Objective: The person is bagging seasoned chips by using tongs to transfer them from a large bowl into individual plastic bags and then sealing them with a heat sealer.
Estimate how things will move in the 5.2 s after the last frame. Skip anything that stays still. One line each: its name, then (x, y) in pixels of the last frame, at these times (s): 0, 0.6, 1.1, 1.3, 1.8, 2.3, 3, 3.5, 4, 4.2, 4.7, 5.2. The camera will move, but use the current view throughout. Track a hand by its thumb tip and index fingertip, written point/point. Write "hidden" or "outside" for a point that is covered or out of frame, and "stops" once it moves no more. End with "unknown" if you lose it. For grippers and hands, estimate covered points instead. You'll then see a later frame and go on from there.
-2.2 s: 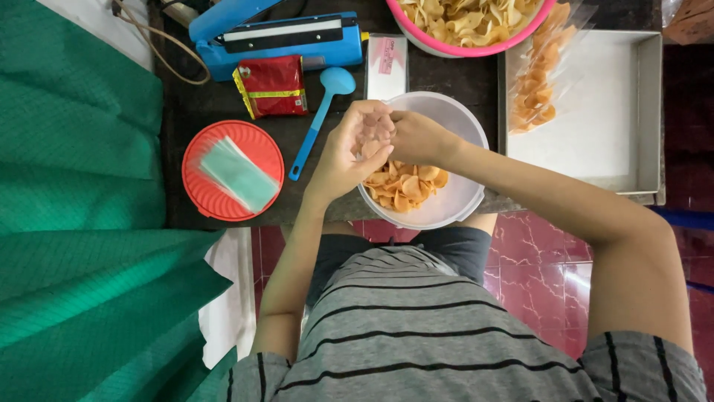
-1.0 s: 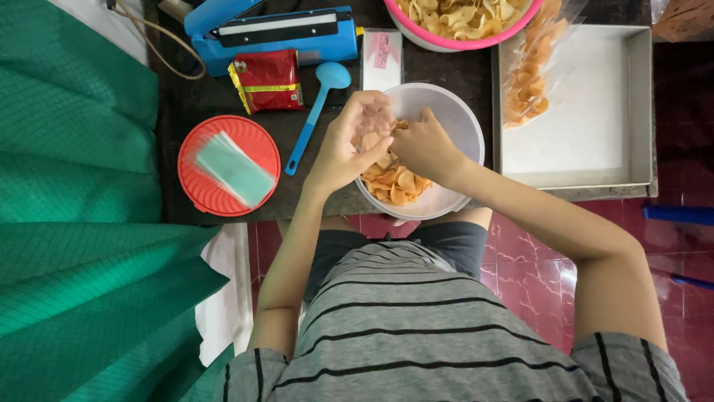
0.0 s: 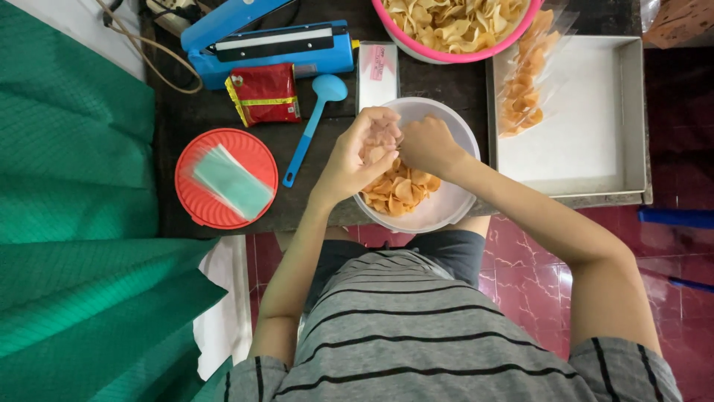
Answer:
metal tongs with black handle: hidden (403, 154) (406, 153) (406, 150) (406, 144) (480, 92) (458, 132) (485, 102) (444, 113) (456, 117) (445, 141) (442, 138)
small clear plastic bag: (378, 142) (381, 140) (381, 142) (383, 141) (379, 141) (376, 135) (395, 148) (403, 145) (394, 149) (391, 133) (397, 147) (397, 144)
orange seasoned chip: hidden hidden hidden hidden hidden (428, 90) (409, 143) (400, 146) (393, 141) (394, 143) (395, 147) (396, 137)
left hand: (397, 149)/(396, 113) (400, 151)/(400, 116) (398, 152)/(401, 116) (399, 151)/(401, 118) (395, 150)/(396, 113) (391, 159)/(392, 112) (411, 165)/(422, 111) (411, 171)/(427, 117) (406, 155)/(384, 74) (404, 133)/(383, 76) (385, 133)/(399, 94) (420, 171)/(404, 97)
right hand: (408, 148)/(415, 146) (398, 159)/(406, 151) (409, 158)/(419, 150) (407, 162)/(418, 157) (414, 149)/(418, 145) (488, 104)/(483, 87) (481, 129)/(475, 113) (506, 120)/(488, 87) (403, 138)/(410, 124) (409, 126)/(420, 119) (402, 141)/(410, 135) (417, 122)/(426, 132)

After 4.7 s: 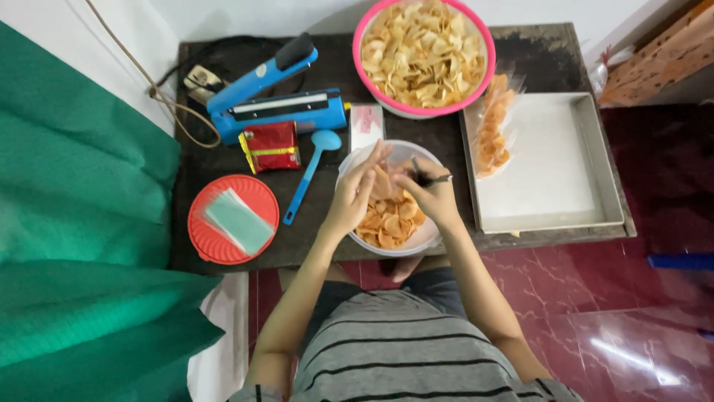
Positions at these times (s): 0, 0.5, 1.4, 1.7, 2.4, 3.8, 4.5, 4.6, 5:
metal tongs with black handle: (427, 178) (422, 173) (435, 174) (423, 190) (404, 204) (386, 187) (392, 186) (393, 184) (438, 134)
small clear plastic bag: (386, 183) (387, 181) (388, 188) (394, 190) (391, 196) (352, 176) (357, 178) stops
left hand: (373, 170)/(383, 140) (408, 204)/(390, 145) (397, 200)/(396, 161) (395, 204)/(400, 166) (402, 211)/(399, 171) (374, 179)/(363, 158) (382, 185)/(373, 163) stops
right hand: (391, 179)/(397, 175) (400, 162)/(409, 169) (456, 169)/(462, 156) (453, 187)/(465, 174) (435, 179)/(443, 183) (386, 193)/(394, 186) (400, 183)/(408, 182) (402, 180)/(410, 182) (452, 135)/(452, 126)

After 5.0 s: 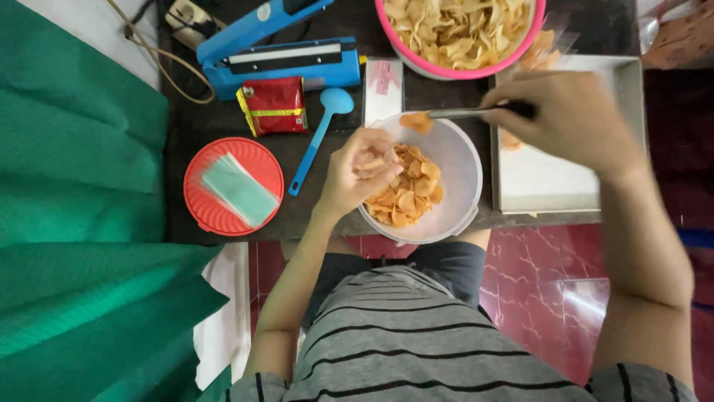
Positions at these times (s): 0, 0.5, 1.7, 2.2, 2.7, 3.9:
metal tongs with black handle: (474, 112) (517, 129) (506, 83) (433, 146) (410, 160) (399, 171)
small clear plastic bag: (374, 161) (397, 165) (380, 153) (371, 149) (367, 137) (388, 151)
orange seasoned chip: (416, 122) (430, 155) (373, 138) (367, 143) (366, 140) hidden
left hand: (399, 172)/(389, 142) (417, 181)/(413, 150) (392, 148)/(398, 121) (399, 163)/(387, 118) (393, 147)/(387, 114) (407, 153)/(408, 127)
right hand: (492, 114)/(493, 102) (552, 136)/(540, 117) (521, 90)/(531, 60) (443, 154)/(449, 142) (421, 170)/(418, 159) (423, 176)/(412, 167)

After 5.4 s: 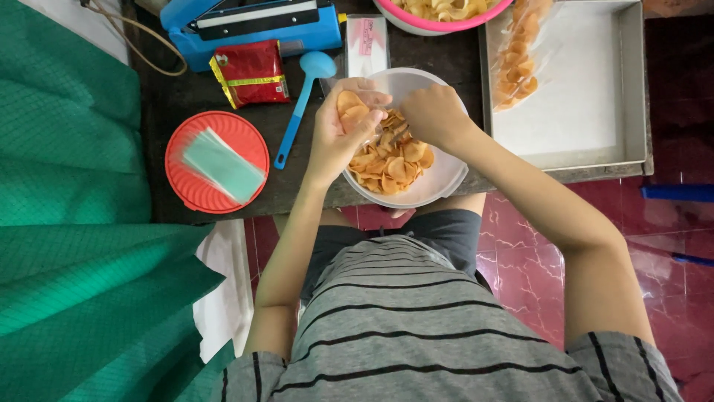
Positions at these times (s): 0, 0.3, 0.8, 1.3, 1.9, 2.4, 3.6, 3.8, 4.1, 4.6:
metal tongs with black handle: (399, 126) hidden hidden hidden hidden hidden hidden (394, 104) hidden hidden
small clear plastic bag: (355, 111) (351, 107) (348, 100) (353, 93) (352, 91) (358, 96) (358, 95) (355, 95) (352, 93) (359, 96)
left hand: (381, 114)/(371, 86) (377, 112)/(367, 86) (375, 104)/(363, 80) (383, 99)/(374, 82) (380, 96)/(370, 82) (388, 101)/(377, 84) (387, 100)/(379, 80) (382, 100)/(374, 76) (380, 96)/(372, 75) (385, 104)/(377, 79)
right hand: (419, 123)/(420, 117) (397, 113)/(395, 109) (395, 114)/(397, 117) (385, 120)/(387, 126) (385, 122)/(391, 127) (386, 122)/(389, 129) (404, 113)/(408, 119) (416, 113)/(417, 115) (393, 126)/(395, 132) (396, 120)/(398, 128)

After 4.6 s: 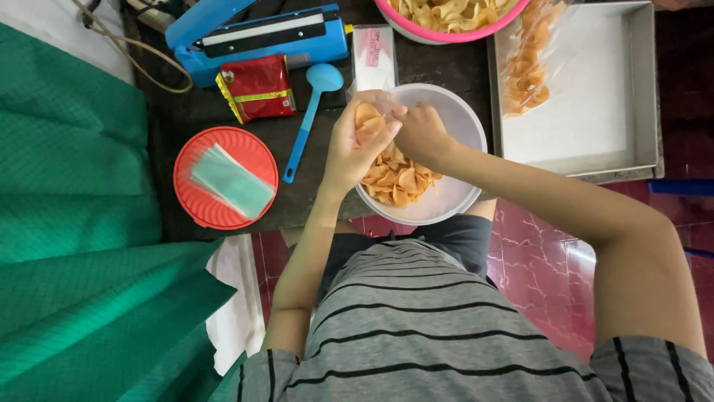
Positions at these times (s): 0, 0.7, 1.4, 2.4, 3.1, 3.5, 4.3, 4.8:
left hand: (398, 125)/(390, 101) (395, 121)/(385, 97) (402, 126)/(392, 104) (398, 134)/(386, 110) (398, 131)/(385, 115) (398, 131)/(389, 106) stops
right hand: (404, 131)/(407, 139) (415, 129)/(414, 130) (397, 135)/(399, 141) (415, 131)/(417, 130) (404, 131)/(405, 142) (405, 134)/(407, 143) (412, 134)/(417, 132) (411, 126)/(415, 124)

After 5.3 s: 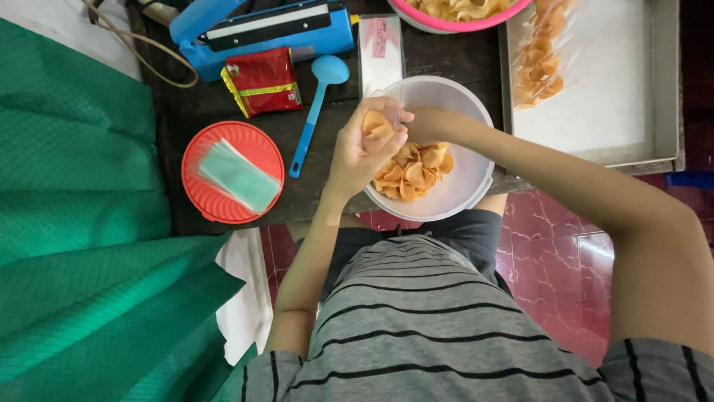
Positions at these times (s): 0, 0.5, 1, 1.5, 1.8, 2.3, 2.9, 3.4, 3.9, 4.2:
metal tongs with black handle: hidden hidden hidden hidden hidden hidden (439, 103) (483, 128) (461, 150) (517, 85)
small clear plastic bag: (379, 126) (380, 125) (380, 126) (382, 128) (380, 129) (380, 126) (372, 140) (396, 164) (404, 166) (390, 154)
orange seasoned chip: hidden hidden hidden hidden hidden hidden (405, 111) (426, 156) (408, 161) (386, 148)
left hand: (406, 134)/(400, 105) (406, 134)/(398, 106) (405, 135)/(397, 105) (406, 137)/(399, 107) (406, 138)/(398, 108) (405, 136)/(399, 109) (400, 146)/(391, 120) (421, 182)/(409, 165) (430, 189)/(428, 153) (412, 163)/(407, 132)
right hand: (414, 124)/(418, 123) (413, 128)/(417, 127) (414, 132)/(421, 129) (413, 124)/(418, 128) (410, 126)/(415, 128) (407, 133)/(411, 132) (470, 109)/(458, 92) (549, 115)/(510, 102) (526, 146)/(486, 131) (566, 97)/(540, 64)

